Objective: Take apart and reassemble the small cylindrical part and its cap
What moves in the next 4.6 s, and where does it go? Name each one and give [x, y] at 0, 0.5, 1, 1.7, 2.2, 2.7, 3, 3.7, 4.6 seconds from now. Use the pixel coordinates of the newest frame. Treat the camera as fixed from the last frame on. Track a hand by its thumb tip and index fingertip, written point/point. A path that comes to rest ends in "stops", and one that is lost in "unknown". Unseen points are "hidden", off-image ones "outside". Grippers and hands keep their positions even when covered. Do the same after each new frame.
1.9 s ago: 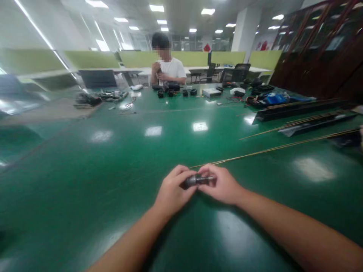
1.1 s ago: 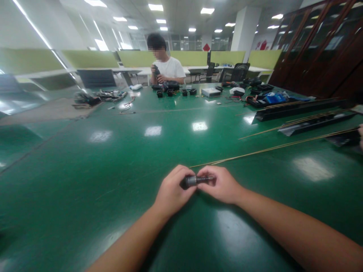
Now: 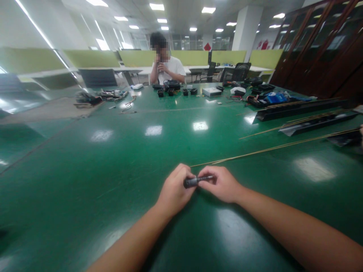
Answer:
small black and silver cylindrical part: [193, 182] [192, 182] [192, 181] [191, 181] [190, 181] [189, 181] [188, 180] [187, 179] [185, 178]
left hand: [193, 182]/[192, 182] [194, 181]/[192, 181] [193, 180]/[192, 180] [193, 180]/[191, 181] [192, 180]/[190, 180] [191, 181]/[189, 180] [191, 180]/[189, 179] stops
right hand: [200, 184]/[198, 182] [200, 183]/[198, 181] [201, 183]/[198, 180] [201, 182]/[199, 179] [202, 182]/[199, 180] [202, 181]/[201, 179] [203, 181]/[202, 178] [204, 180]/[203, 177] [204, 179]/[204, 176]

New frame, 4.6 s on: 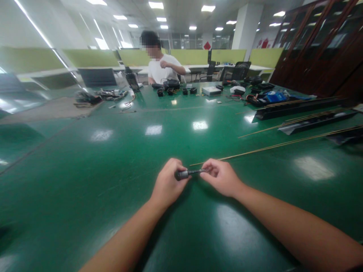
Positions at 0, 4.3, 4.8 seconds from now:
right hand: [202, 175]/[202, 172] [194, 204]/[194, 198] [194, 205]/[194, 198]

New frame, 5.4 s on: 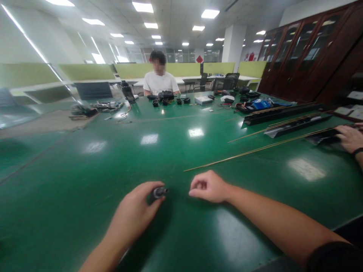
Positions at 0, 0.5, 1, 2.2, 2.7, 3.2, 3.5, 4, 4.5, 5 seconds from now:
small black and silver cylindrical part: [158, 193] [182, 181] [184, 181] [187, 180] [184, 180] [185, 183] stops
left hand: [162, 194]/[161, 186] [185, 186]/[186, 175] [188, 186]/[187, 178] [189, 185]/[191, 176] [188, 185]/[188, 173] [187, 185]/[188, 180] [187, 185]/[188, 182] stops
right hand: [190, 194]/[193, 191] [199, 185]/[194, 174] [197, 186]/[192, 174] [195, 187]/[191, 181] [197, 185]/[194, 174] [194, 185]/[192, 179] [193, 185]/[191, 180] [193, 186]/[192, 183] stops

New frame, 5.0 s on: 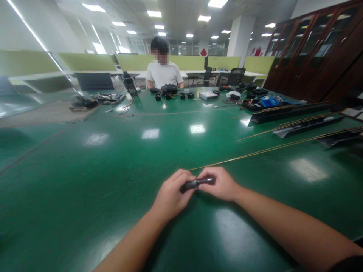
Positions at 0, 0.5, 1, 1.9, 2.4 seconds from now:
small black and silver cylindrical part: [192, 184] [190, 183] [187, 181] [183, 179] [182, 178]
left hand: [193, 186]/[195, 184] [193, 185]/[194, 182] [191, 184]/[191, 181] [185, 181]/[187, 177] [185, 180]/[184, 175]
right hand: [200, 186]/[198, 184] [200, 184]/[199, 182] [200, 181]/[199, 179] [200, 181]/[201, 177] [201, 179]/[203, 176]

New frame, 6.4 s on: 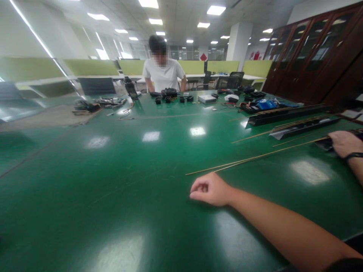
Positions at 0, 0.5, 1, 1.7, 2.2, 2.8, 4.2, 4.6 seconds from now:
small black and silver cylindrical part: hidden hidden [123, 188] [186, 180] stops
right hand: [190, 198]/[191, 196] [190, 199]/[192, 196] [190, 199]/[192, 196] [196, 189]/[196, 175] [196, 187]/[195, 174] [197, 187]/[195, 177] [196, 186]/[196, 181] [196, 186]/[196, 181]

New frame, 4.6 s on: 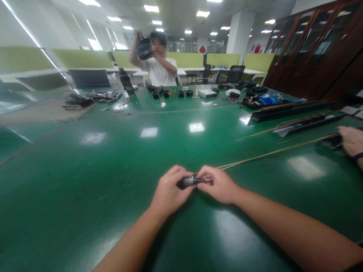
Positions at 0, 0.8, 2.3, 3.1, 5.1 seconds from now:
small black and silver cylindrical part: [189, 181] [188, 179] [185, 176] [182, 175] hidden
left hand: [193, 184]/[194, 178] [193, 183]/[193, 175] [190, 180]/[190, 172] [188, 178]/[187, 171] unknown
right hand: [199, 187]/[198, 182] [199, 185]/[199, 181] [198, 181]/[200, 178] [199, 178]/[201, 176] [193, 187]/[195, 184]

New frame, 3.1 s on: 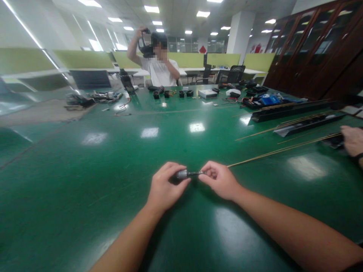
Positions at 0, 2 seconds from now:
right hand: [199, 177]/[201, 176] [193, 186]/[195, 184]

